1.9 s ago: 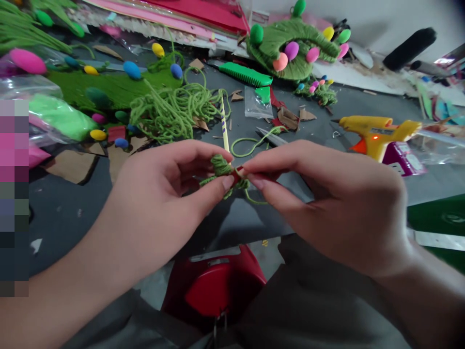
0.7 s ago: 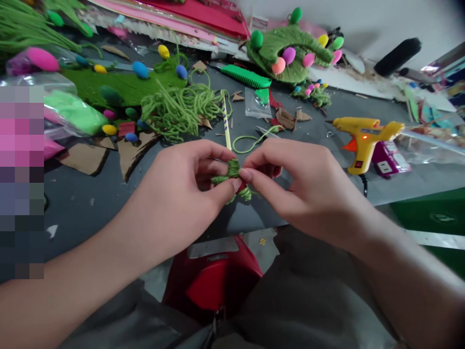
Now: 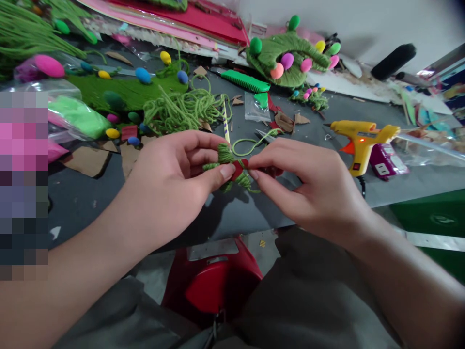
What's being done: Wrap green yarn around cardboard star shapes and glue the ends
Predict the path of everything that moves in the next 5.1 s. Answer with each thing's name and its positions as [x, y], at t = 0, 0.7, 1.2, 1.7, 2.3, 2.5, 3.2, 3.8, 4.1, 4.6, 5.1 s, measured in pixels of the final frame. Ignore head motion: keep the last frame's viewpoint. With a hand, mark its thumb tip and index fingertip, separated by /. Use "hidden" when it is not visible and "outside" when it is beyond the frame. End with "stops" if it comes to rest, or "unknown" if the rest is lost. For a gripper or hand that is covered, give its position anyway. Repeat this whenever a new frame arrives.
yarn-wrapped red cardboard star: [234, 169] [241, 185] [232, 173] [236, 174] [239, 186] [237, 181] [243, 184] [240, 179] [238, 166] [246, 175] [251, 196]
left hand: [239, 170]/[233, 148] [244, 188]/[244, 173] [239, 175]/[234, 157] [243, 173]/[236, 154] [245, 192]/[243, 176] [243, 186]/[238, 170] [253, 184]/[242, 158] [245, 182]/[242, 164] [245, 169]/[236, 150] [252, 175]/[242, 153] [256, 198]/[253, 176]
right hand: [260, 173]/[245, 178] [257, 176]/[252, 181] [252, 180]/[245, 187] [261, 179]/[250, 191] [258, 183]/[252, 189] [255, 185]/[248, 192] [262, 178]/[249, 187] [255, 184]/[252, 190] [260, 178]/[251, 183] [263, 179]/[255, 187] [263, 187]/[256, 190]

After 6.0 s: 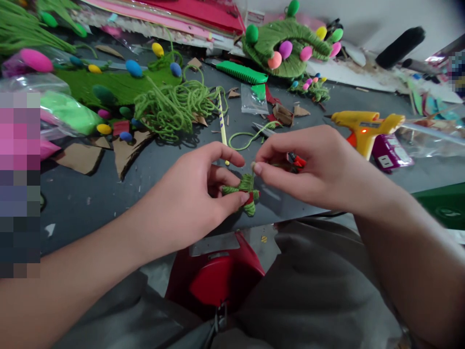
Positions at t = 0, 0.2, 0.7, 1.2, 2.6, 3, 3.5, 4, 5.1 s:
yarn-wrapped red cardboard star: [246, 193] [244, 186] [231, 160] [233, 160] [235, 168] [239, 175] [244, 190] [236, 169] [245, 190]
left hand: [254, 192]/[245, 167] [248, 189]/[241, 165] [234, 157]/[222, 140] [235, 157]/[223, 138] [244, 167]/[230, 147] [248, 177]/[237, 147] [249, 193]/[246, 167] [245, 168]/[235, 145] [250, 193]/[248, 171]
right hand: [261, 168]/[262, 180] [253, 178]/[262, 194] [277, 184]/[266, 198] [284, 181]/[265, 188] [267, 181]/[255, 191] [261, 178]/[247, 183] [262, 181]/[253, 189] [261, 179]/[250, 187] [262, 186]/[257, 195]

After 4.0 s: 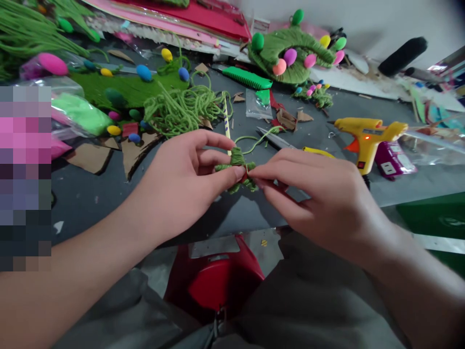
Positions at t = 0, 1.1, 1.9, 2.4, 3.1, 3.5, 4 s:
yarn-wrapped red cardboard star: [241, 172] [249, 193] [240, 179] [246, 190] [246, 190] [240, 188] [240, 179]
left hand: [250, 171]/[240, 148] [253, 196]/[252, 174] [251, 180]/[244, 157] [249, 178]/[246, 165] [249, 185]/[243, 171] [236, 183]/[232, 168] [242, 171]/[233, 160]
right hand: [266, 183]/[254, 190] [266, 189]/[260, 198] [265, 181]/[253, 190] [267, 184]/[252, 197] [271, 194]/[264, 193] [358, 209]/[408, 215] unknown

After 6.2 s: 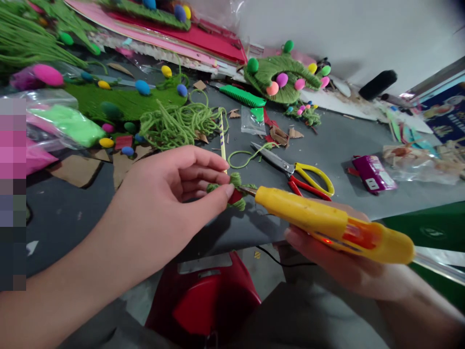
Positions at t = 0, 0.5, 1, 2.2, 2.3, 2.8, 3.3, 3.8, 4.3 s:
yarn-wrapped red cardboard star: [236, 193] [234, 192] [236, 195] [240, 200] [241, 200] [242, 205] [240, 208] stops
yellow hot glue gun: [332, 226] [336, 223] [366, 156] [355, 155] stops
left hand: [237, 182]/[229, 171] [235, 185]/[228, 171] [238, 184]/[230, 176] [242, 192]/[235, 180] [242, 192]/[233, 180] [243, 198]/[236, 184] [239, 200]/[233, 185] [239, 200]/[231, 186] [239, 206]/[232, 186]
right hand: [289, 235]/[306, 245] [291, 235]/[298, 245] [333, 162]/[334, 166] [347, 183]/[377, 203] [333, 196]/[347, 206] [250, 215]/[256, 208] [251, 207]/[256, 213] [248, 208]/[257, 219] [256, 204]/[262, 223]

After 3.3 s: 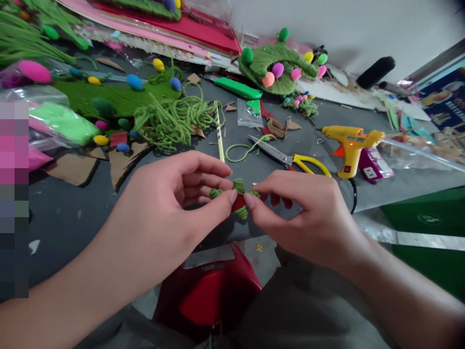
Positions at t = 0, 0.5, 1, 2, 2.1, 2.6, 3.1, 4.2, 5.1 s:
yarn-wrapped red cardboard star: [239, 200] [237, 200] [237, 201] [241, 201] [242, 203] [244, 206] [246, 210] [246, 212] [238, 205]
left hand: [238, 191]/[231, 177] [238, 191]/[229, 178] [237, 196]/[230, 178] [238, 193]/[230, 176] [243, 191]/[232, 178] [243, 195]/[234, 179] [249, 197]/[239, 178] [246, 203]/[239, 181] [240, 193]/[232, 179]
right hand: [250, 198]/[255, 204] [247, 199]/[256, 210] [254, 195]/[261, 213] [260, 194]/[251, 194] [258, 197]/[249, 200] [258, 200]/[255, 209] [258, 204]/[258, 210] [269, 201]/[247, 198] [259, 221]/[235, 192]

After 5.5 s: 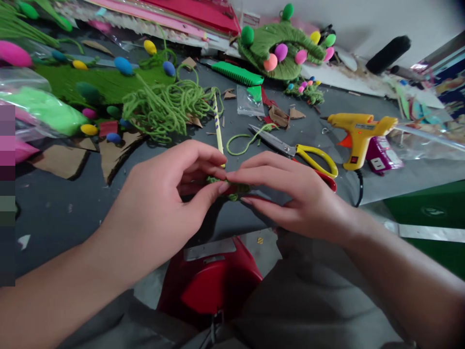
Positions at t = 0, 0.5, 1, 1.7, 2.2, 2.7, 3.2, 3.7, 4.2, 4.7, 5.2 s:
yellow hot glue gun: [360, 130] [360, 130] [360, 130] [360, 130] [360, 130] [399, 96] [338, 165] [334, 172] stops
left hand: [227, 181]/[227, 165] [226, 195]/[230, 176] [228, 194]/[230, 175] [219, 196]/[235, 185] [220, 197]/[236, 184] [220, 195]/[229, 167] [217, 194]/[228, 149] [217, 195]/[228, 151] [218, 195]/[229, 152] [218, 195]/[229, 151] [220, 195]/[229, 178]
right hand: [253, 197]/[224, 181] [254, 204]/[226, 196] [253, 211]/[230, 199] [295, 199]/[293, 198] [359, 166]/[376, 177] [358, 131]/[348, 130] [336, 210]/[308, 199] [332, 215]/[305, 204] [326, 212]/[302, 205] [322, 214]/[305, 212] [323, 216]/[308, 214]

